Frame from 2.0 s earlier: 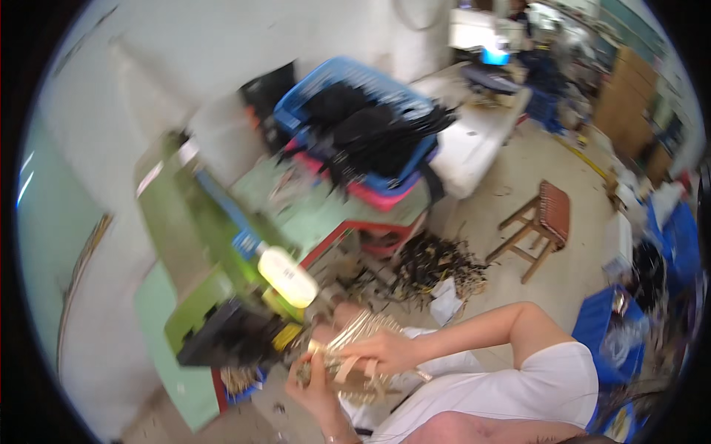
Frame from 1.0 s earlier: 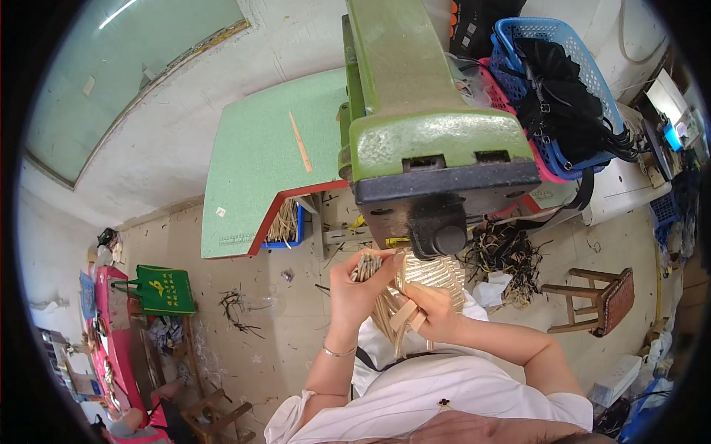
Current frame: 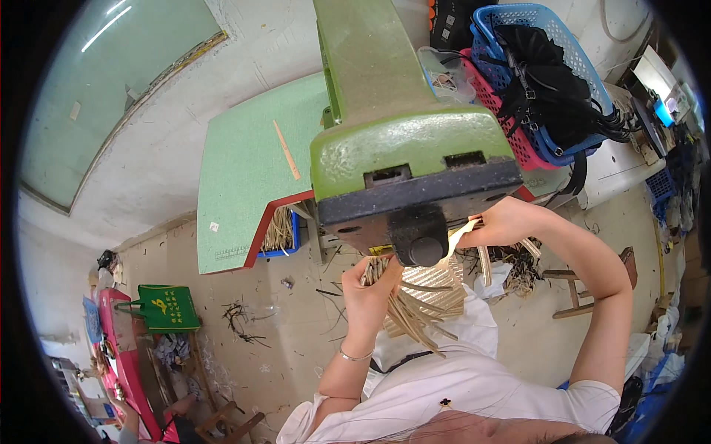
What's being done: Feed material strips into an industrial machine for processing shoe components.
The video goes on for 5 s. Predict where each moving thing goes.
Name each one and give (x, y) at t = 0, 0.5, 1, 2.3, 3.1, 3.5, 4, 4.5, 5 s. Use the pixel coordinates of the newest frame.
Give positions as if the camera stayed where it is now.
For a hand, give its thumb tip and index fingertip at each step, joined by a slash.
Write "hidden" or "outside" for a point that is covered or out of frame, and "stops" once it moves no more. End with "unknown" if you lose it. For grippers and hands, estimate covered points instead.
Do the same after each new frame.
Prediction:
bundle of gold strips: (400, 300) (375, 303) (316, 327) (385, 308) (409, 304) (407, 304) (379, 305) (324, 324) (357, 311)
narrow gold strip piece: (464, 231) (466, 222) (466, 221) (403, 295) (472, 233) (477, 227) (477, 248) (477, 269) (476, 289)
left hand: (400, 255)/(402, 262) (358, 266)/(356, 270) (274, 300)/(273, 304) (396, 255)/(395, 257) (407, 261)/(409, 265) (402, 258)/(406, 263) (367, 266)/(366, 273) (282, 293)/(282, 298) (326, 287)/(321, 285)
right hand: (459, 245)/(446, 235) (428, 249)/(447, 230) (422, 249)/(415, 231) (392, 304)/(389, 301) (462, 246)/(458, 242) (456, 240)/(451, 232) (424, 249)/(434, 230) (418, 259)/(413, 226) (436, 248)/(418, 263)

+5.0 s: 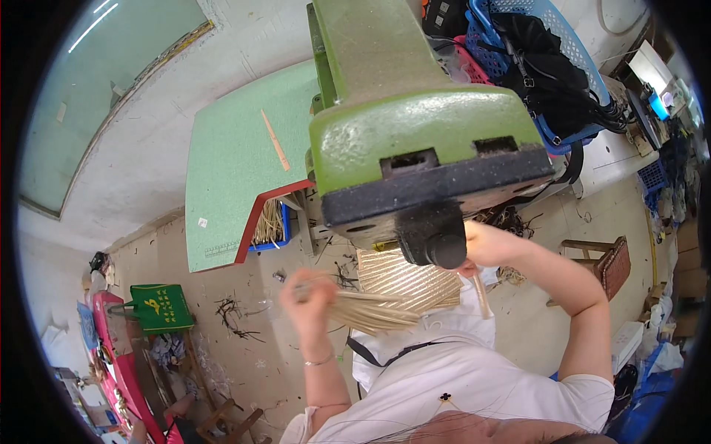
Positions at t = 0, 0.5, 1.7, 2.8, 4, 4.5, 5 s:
bundle of gold strips: (353, 306) (401, 298) (399, 299) (333, 316) (380, 265) (399, 266) (409, 268)
narrow gold strip piece: (475, 280) (448, 293) (462, 228) (342, 264) hidden hidden hidden
single tan strip: (276, 140) (276, 140) (276, 140) (276, 140) (259, 147) (331, 165) (396, 293)
left hand: (320, 283)/(315, 281) (405, 263)/(402, 259) (394, 255)/(395, 259) (299, 281)/(296, 287) (284, 158)/(268, 160) (329, 197)/(321, 194) (408, 292)/(390, 274)
right hand: (433, 239)/(415, 254) (433, 262)/(417, 275) (460, 239)/(454, 233) (418, 245)/(425, 219) (383, 289)/(375, 287) (385, 243)/(376, 250) (394, 254)/(390, 259)

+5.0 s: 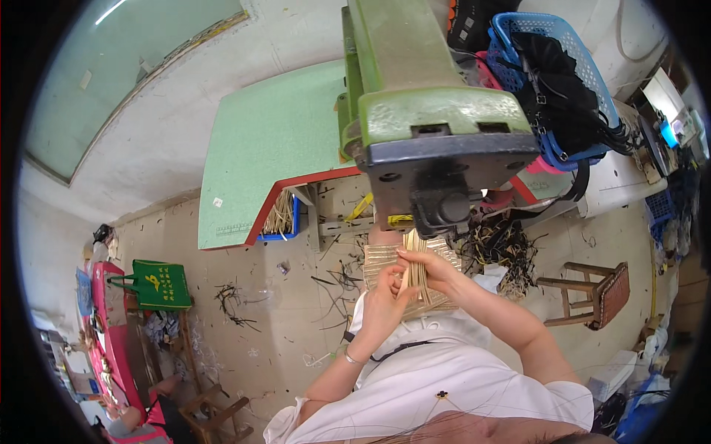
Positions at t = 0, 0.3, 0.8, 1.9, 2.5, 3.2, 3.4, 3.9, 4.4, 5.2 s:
bundle of gold strips: (416, 266) (427, 284) (434, 286) (410, 288) (417, 276) (419, 294) (427, 314) (408, 314) (400, 312) (371, 293)
thin rubber band: hidden hidden hidden hidden hidden (432, 219) hidden hidden hidden (388, 242)
left hand: (412, 289)/(396, 269) (422, 291)/(447, 259) (440, 289)/(445, 253) (420, 283)/(429, 278) (433, 281)/(437, 274) (426, 311)/(419, 297) (432, 333)/(431, 315) (427, 327)/(426, 309) (416, 311)/(415, 310) (381, 310)/(379, 302)
right hand: (403, 251)/(398, 255) (418, 296)/(418, 298) (455, 294)/(453, 297) (455, 88)/(459, 89) (464, 63)/(465, 59) (450, 201)/(441, 213) (418, 273)/(414, 288) (420, 278)/(413, 275) (411, 243)/(405, 253) (404, 235)/(383, 240)

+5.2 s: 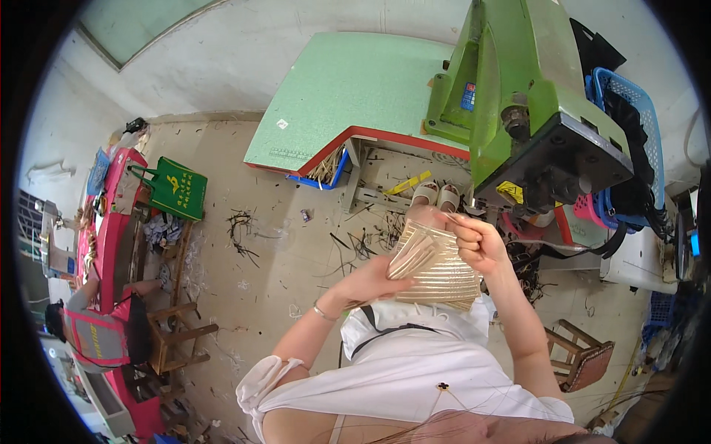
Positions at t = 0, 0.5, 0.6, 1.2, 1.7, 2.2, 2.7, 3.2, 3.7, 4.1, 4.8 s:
bundle of gold strips: (402, 264) (373, 247) (383, 246) (394, 228) (373, 77) (390, 83) stops
gold ribbed sheet: (438, 270) (438, 270) (438, 270) (438, 270) (438, 270) (438, 270) (437, 266) (491, 265) (520, 248) (524, 245) (509, 242)
thin rubber band: (442, 220) (426, 235) (428, 235) hidden hidden hidden hidden hidden hidden hidden hidden
left hand: (410, 282)/(410, 275) (387, 250)/(388, 240) (397, 249)/(400, 237) (408, 241)/(413, 222) (398, 69)/(385, 71) (402, 76)/(390, 60) (409, 266)/(401, 243) (450, 251)/(455, 251) (470, 232)/(474, 234) (461, 227)/(467, 229) (437, 200)/(435, 212)
right hand: (460, 220)/(438, 217) (482, 245)/(474, 228) (467, 234)/(463, 213) (435, 228)/(420, 212) (467, 266)/(482, 253) (462, 274)/(479, 261) (472, 270)/(478, 267) (553, 267)/(544, 265) (584, 260)/(574, 257) (580, 258)/(570, 254) (554, 247)/(544, 242)

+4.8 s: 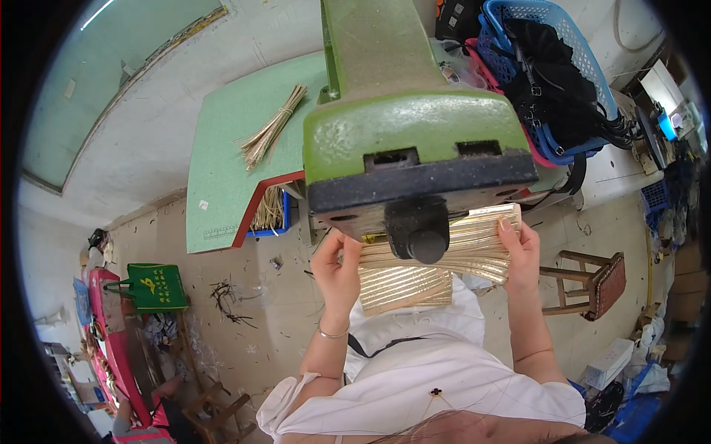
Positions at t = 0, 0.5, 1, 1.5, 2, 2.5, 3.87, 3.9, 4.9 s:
gold ribbed sheet: (444, 244) (349, 263) (385, 269) (470, 234) (462, 236) (380, 253) (467, 237) (467, 237) (338, 278)
left hand: (349, 236)/(354, 246) (263, 252)/(277, 267) (312, 272)/(312, 261) (397, 250)/(400, 259) (372, 250)/(376, 251) (299, 242)/(307, 247) (380, 250)/(384, 250) (377, 250)/(381, 251) (254, 272)/(262, 280)
right hand: (501, 224)/(489, 220) (406, 259)/(396, 261) (458, 254)/(448, 252) (543, 225)/(533, 220) (530, 224)/(517, 220) (448, 241)/(437, 242) (532, 216)/(521, 215) (530, 217)/(519, 216) (383, 264)/(381, 276)

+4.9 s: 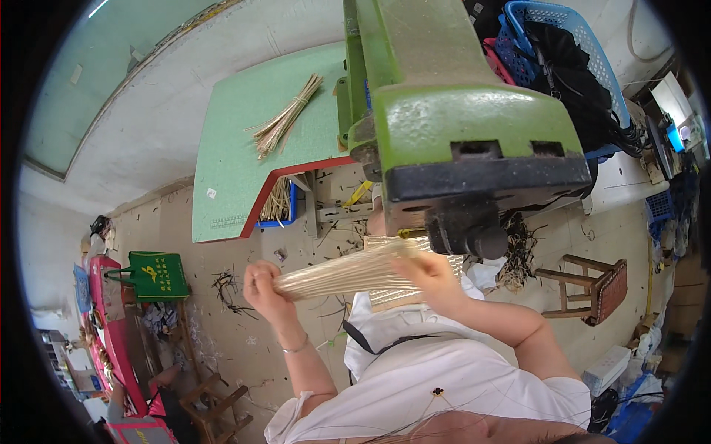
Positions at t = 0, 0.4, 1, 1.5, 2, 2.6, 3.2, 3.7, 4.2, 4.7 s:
gold ribbed sheet: (350, 272) (482, 237) (481, 238) (391, 253) (375, 275) (489, 235) (410, 250) (331, 269) (494, 239) (491, 238)
left hand: (265, 264)/(273, 272) (403, 254)/(406, 246) (388, 242)/(389, 244) (306, 234)/(318, 247) (291, 266)/(295, 273) (403, 243)/(405, 245) (343, 232)/(348, 240) (257, 260)/(264, 270) (410, 252)/(411, 250) (398, 243)/(402, 245)
right hand: (400, 260)/(396, 271) (549, 224)/(538, 223) (541, 219)/(528, 219) (452, 236)/(448, 249) (435, 248)/(426, 259) (550, 213)/(539, 213) (496, 222)/(481, 227) (375, 278)/(366, 268) (517, 227)/(515, 216) (511, 226)/(509, 214)

